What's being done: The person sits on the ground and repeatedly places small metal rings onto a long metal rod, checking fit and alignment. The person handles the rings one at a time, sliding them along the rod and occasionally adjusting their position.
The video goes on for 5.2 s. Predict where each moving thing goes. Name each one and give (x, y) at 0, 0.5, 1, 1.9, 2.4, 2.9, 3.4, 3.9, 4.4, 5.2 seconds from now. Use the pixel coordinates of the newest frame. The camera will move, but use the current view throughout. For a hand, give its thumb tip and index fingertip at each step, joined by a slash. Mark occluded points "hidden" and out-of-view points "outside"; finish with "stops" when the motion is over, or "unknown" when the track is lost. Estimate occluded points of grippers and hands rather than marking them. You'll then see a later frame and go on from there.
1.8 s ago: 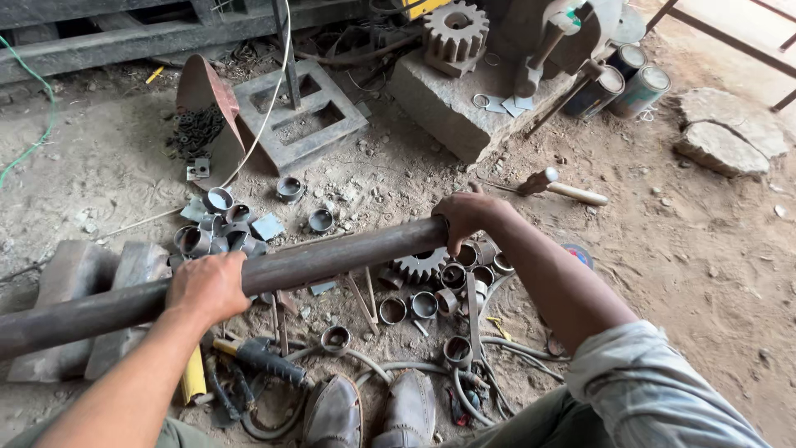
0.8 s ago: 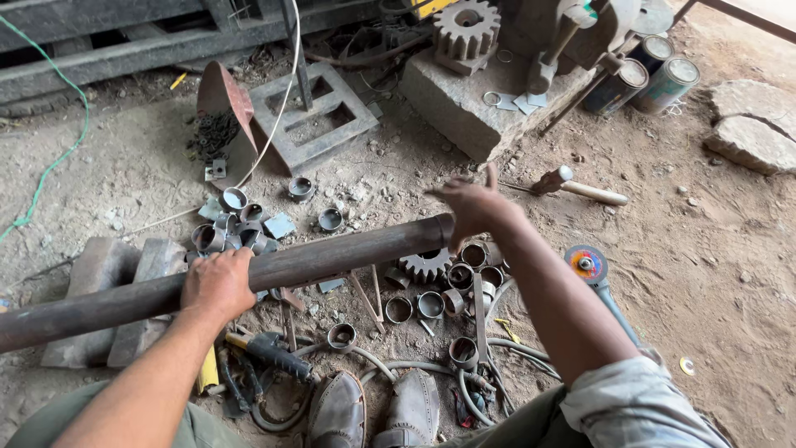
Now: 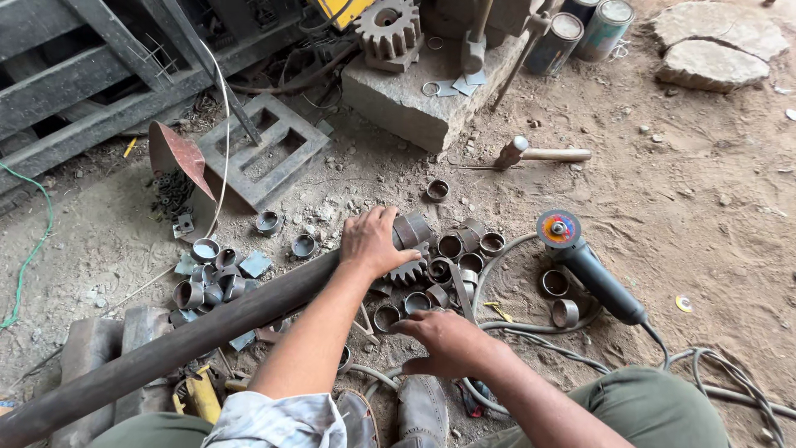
long dark metal pipe: (224, 324) (239, 312) (245, 308) (252, 305) (255, 307) (258, 305) (257, 305) (256, 305) (257, 305) (250, 310)
left hand: (419, 259)/(391, 209) (420, 245)/(399, 219) (420, 248)/(398, 213) (423, 245)/(399, 209) (421, 246)/(399, 214) (422, 244)/(399, 215) (422, 243)/(400, 219) (423, 242)/(401, 219) (423, 242)/(401, 216) (421, 252)/(400, 208)
right hand: (413, 379)/(398, 333) (422, 364)/(405, 327) (421, 357)/(405, 322) (423, 352)/(409, 317) (424, 352)/(409, 317) (424, 351)/(409, 316) (424, 352)/(408, 317) (423, 352)/(409, 317) (423, 352)/(409, 317) (430, 349)/(413, 312)

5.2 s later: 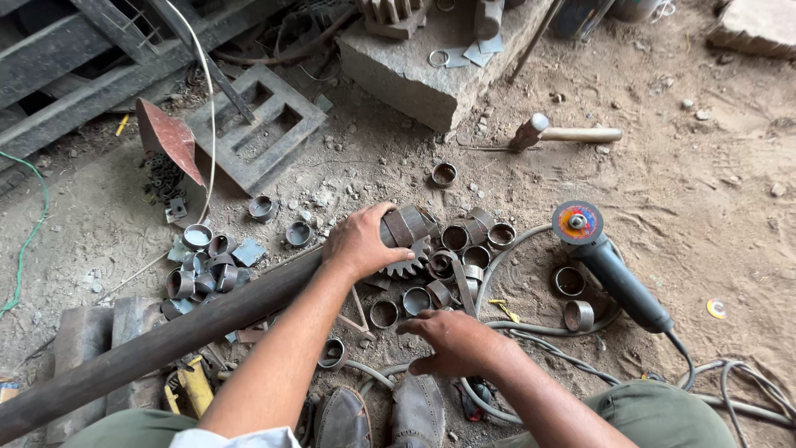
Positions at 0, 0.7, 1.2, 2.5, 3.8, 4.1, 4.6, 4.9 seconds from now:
long dark metal pipe: (224, 316) (175, 343) (175, 343) (186, 336) (224, 314) (228, 311) (216, 317) (159, 349)
thin white chalk stick: hidden hidden hidden (503, 185) (530, 206) (529, 205) (535, 213) (522, 235)
left hand: (411, 258)/(390, 205) (212, 325)/(202, 268) (192, 313)/(189, 264) (200, 355)/(191, 298) (410, 255)/(386, 203) (410, 251)/(386, 204) (408, 255)/(385, 210) (368, 283)/(340, 208)
right hand: (416, 371)/(401, 325) (401, 347)/(402, 346) (385, 338)/(395, 338) (497, 198)/(493, 194) (537, 207)/(538, 208) (533, 206)/(535, 206) (543, 217)/(544, 218) (518, 241)/(528, 215)

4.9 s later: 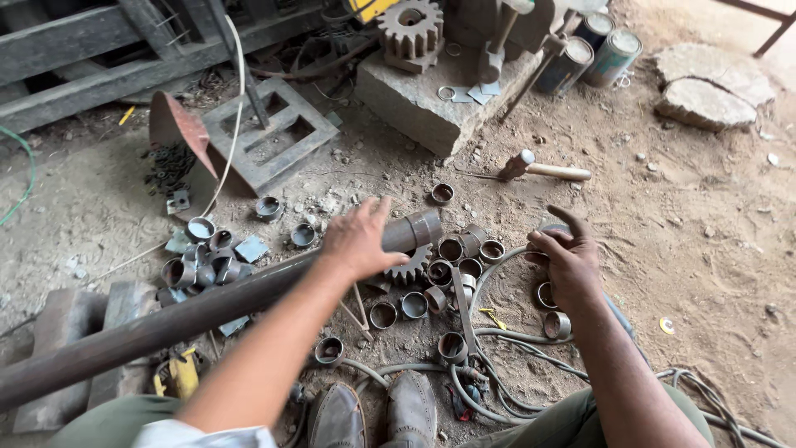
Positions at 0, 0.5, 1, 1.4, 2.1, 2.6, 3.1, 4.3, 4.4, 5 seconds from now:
long dark metal pipe: (224, 302) (189, 318) (203, 302) (200, 304) (196, 310) (198, 310) (200, 310) (202, 310) (201, 311) (192, 317)
thin white chalk stick: (537, 230) (412, 219) (394, 214) (391, 217) (390, 219) (387, 219) (388, 221) stops
left hand: (406, 263)/(385, 197) (241, 339)/(231, 267) (233, 323)/(236, 267) (234, 328)/(237, 271) (225, 337)/(225, 276) (213, 324)/(223, 280) (213, 320)/(218, 287) (221, 322)/(220, 291) (221, 323)/(219, 291) (200, 343)/(194, 311)
right hand: (534, 234)/(543, 215) (417, 216)/(416, 206) (398, 215)/(398, 209) (391, 216)/(391, 214) (392, 223)/(388, 215) (387, 221)/(384, 214) (386, 224)/(385, 216) (388, 223)/(391, 217) stops

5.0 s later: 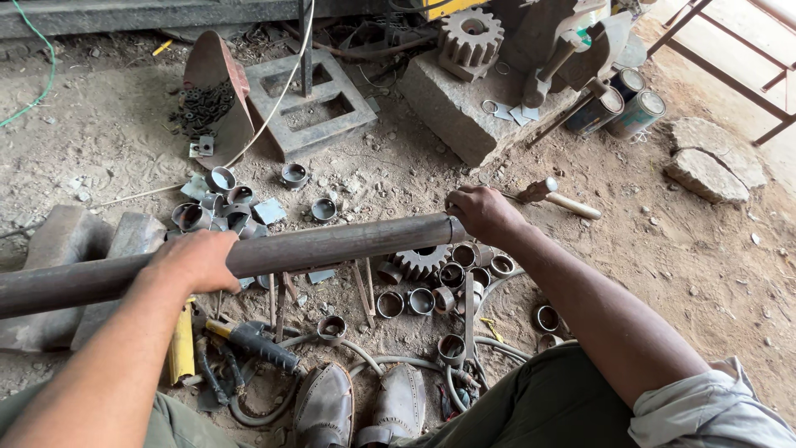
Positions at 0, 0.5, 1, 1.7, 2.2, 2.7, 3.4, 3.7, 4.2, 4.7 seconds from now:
left hand: (239, 287)/(236, 254) (234, 289)/(229, 243) (227, 288)/(223, 232) (220, 271)/(224, 225) (230, 280)/(228, 228) (231, 281)/(232, 233) (229, 280)/(234, 235) (232, 286)/(234, 237) (235, 282)/(242, 233) (243, 283)/(243, 234)

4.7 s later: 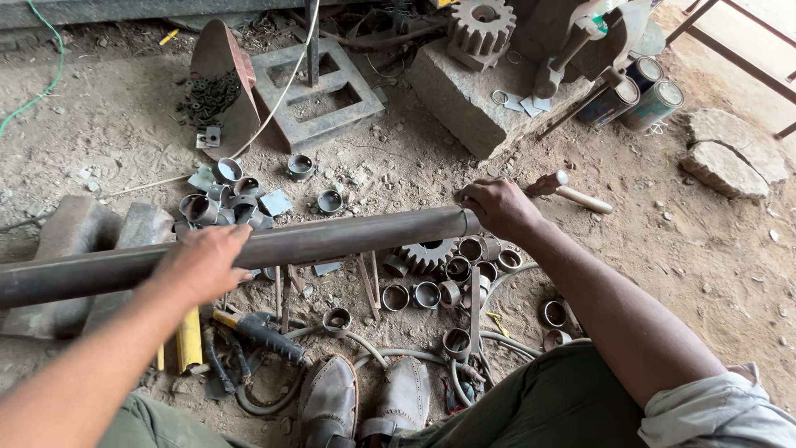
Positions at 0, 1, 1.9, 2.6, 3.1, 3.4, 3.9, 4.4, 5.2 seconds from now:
long dark metal pipe: (243, 251) (240, 252) (247, 248) (269, 268) (304, 253) (319, 241) (328, 235) (329, 227) (322, 232)
rusty metal ring: (471, 220) (473, 222) (475, 220) (500, 229) (500, 222) (498, 215) (494, 211) stops
thin white chalk stick: (463, 205) (465, 205) (468, 205) (565, 225) (550, 269) (539, 262) stops
left hand: (248, 275)/(248, 227) (254, 274)/(251, 236) (255, 266)/(256, 224) (364, 286)/(348, 199) (488, 252)/(481, 194) (500, 242)/(488, 192) (500, 237)/(486, 198) (501, 232)/(484, 205) (497, 235)/(479, 205)
right hand: (460, 201)/(458, 198) (465, 204)/(464, 200) (467, 200)/(466, 197) (565, 232)/(564, 220) (556, 269)/(554, 266) (542, 265)/(541, 260) (545, 263)/(543, 257) (537, 264)/(536, 260) (544, 263)/(541, 260)

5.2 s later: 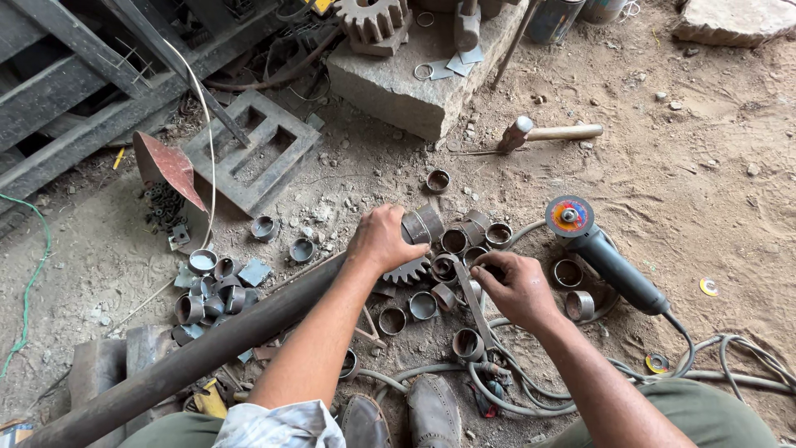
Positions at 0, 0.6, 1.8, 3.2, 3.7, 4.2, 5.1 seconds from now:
long dark metal pipe: (236, 331) (231, 335) (237, 333) (221, 342) (222, 341) (218, 349) (213, 349)
left hand: (427, 250)/(402, 223) (425, 249)/(400, 229) (422, 253)/(403, 222) (420, 258)/(394, 226) (416, 258)/(393, 224) (415, 260)/(391, 236) (411, 260)/(388, 229)

